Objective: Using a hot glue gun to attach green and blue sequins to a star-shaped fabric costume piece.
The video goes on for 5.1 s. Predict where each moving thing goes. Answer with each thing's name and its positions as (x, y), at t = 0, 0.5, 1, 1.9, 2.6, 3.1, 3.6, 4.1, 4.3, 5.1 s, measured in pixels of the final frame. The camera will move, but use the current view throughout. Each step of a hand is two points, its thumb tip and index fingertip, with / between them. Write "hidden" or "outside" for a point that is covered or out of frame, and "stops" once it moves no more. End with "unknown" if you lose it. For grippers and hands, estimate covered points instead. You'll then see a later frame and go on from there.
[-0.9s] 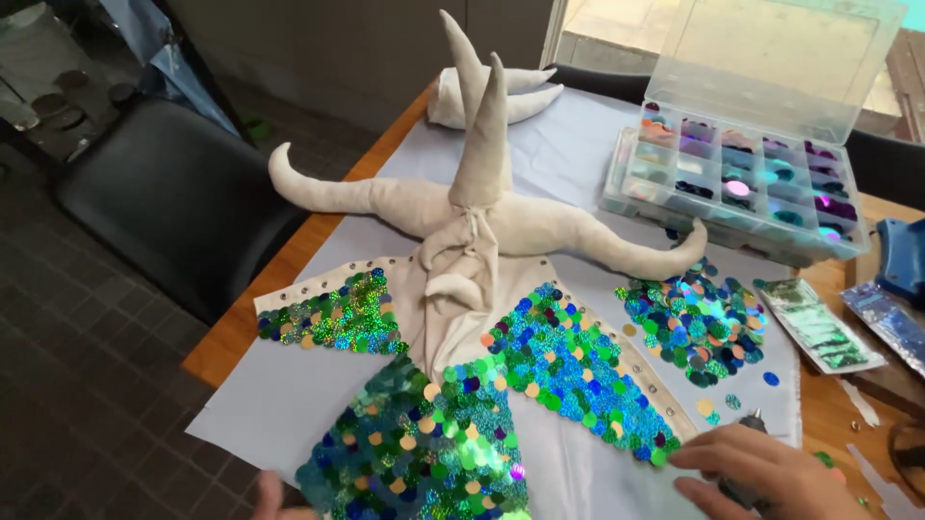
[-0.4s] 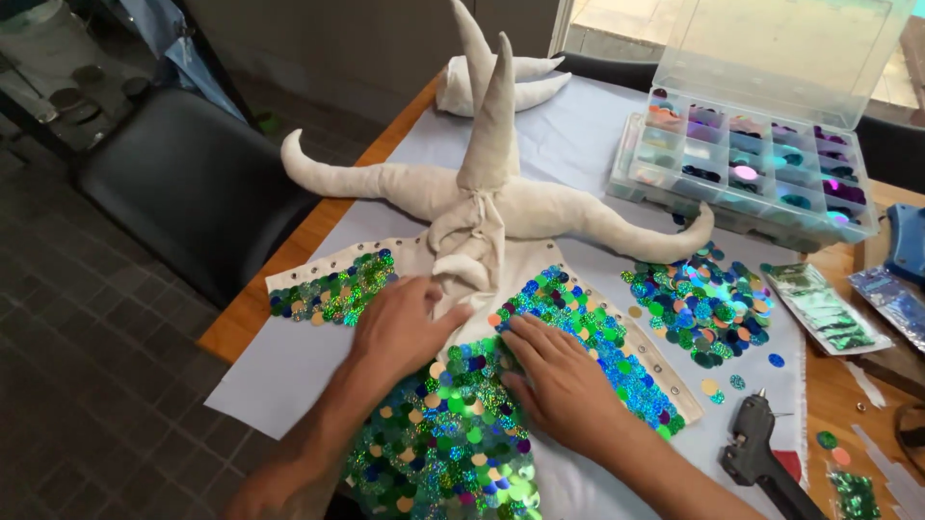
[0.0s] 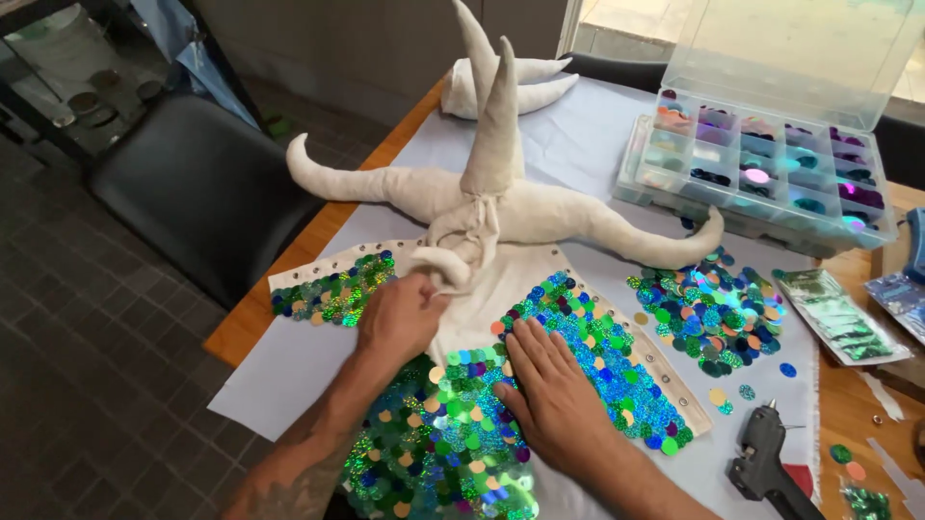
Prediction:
left hand: (447, 302)/(431, 298) (432, 305)/(408, 304) (457, 316)/(437, 312) (513, 319)/(511, 315) (417, 389)/(419, 400) (379, 398)/(394, 407) (361, 402)/(341, 410) (475, 288)/(427, 247) (462, 274)/(447, 248) (561, 255)/(600, 218)
right hand: (500, 388)/(510, 335) (522, 340)/(521, 325) (510, 336)/(511, 329) (556, 338)/(560, 338) (523, 332)/(520, 325) (508, 330)/(511, 330) (734, 270)/(715, 291) (652, 356)/(664, 345) (658, 374)/(660, 341) (643, 435)/(638, 360)

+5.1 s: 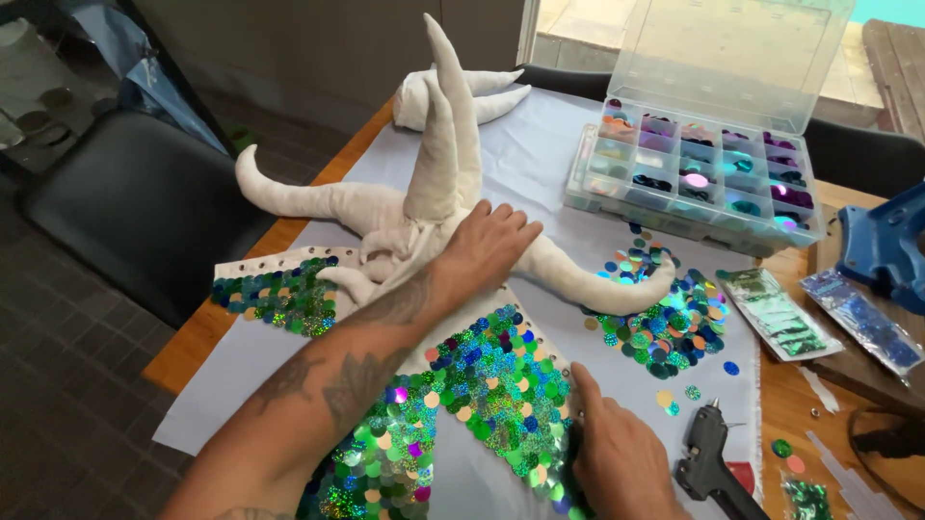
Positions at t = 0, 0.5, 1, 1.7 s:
left hand: (504, 263)/(538, 225) (479, 231)/(474, 164) (531, 242)/(523, 198) (510, 194)/(510, 179)
right hand: (587, 437)/(580, 363) (581, 478)/(561, 397) (583, 472)/(569, 393) (580, 476)/(568, 395)

